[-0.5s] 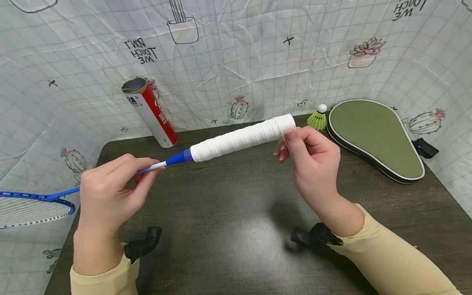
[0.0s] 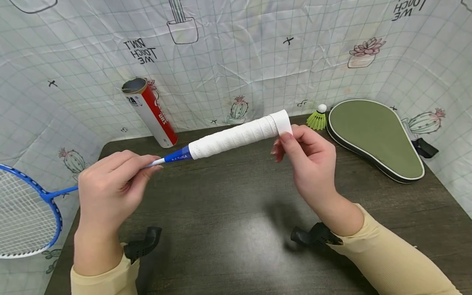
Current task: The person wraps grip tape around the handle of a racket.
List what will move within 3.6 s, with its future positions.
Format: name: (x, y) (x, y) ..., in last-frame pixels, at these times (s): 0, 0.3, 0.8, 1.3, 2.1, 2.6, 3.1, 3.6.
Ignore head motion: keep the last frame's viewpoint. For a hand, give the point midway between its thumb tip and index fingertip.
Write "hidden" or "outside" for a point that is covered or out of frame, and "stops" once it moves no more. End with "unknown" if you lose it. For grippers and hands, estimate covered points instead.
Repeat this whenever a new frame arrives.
blue and white badminton racket: (173, 157) (172, 156) (170, 160) (171, 161) (174, 163) (180, 169) stops
white grip tape: (242, 135) (241, 135) (240, 136) (242, 138) (243, 140) (245, 150) stops
left hand: (168, 161) (167, 160) (165, 166) (169, 166) (170, 173) (177, 178) (175, 178) (171, 180)
right hand: (287, 141) (288, 143) (289, 144) (292, 143) (296, 140) (293, 130) (295, 128) (293, 136)

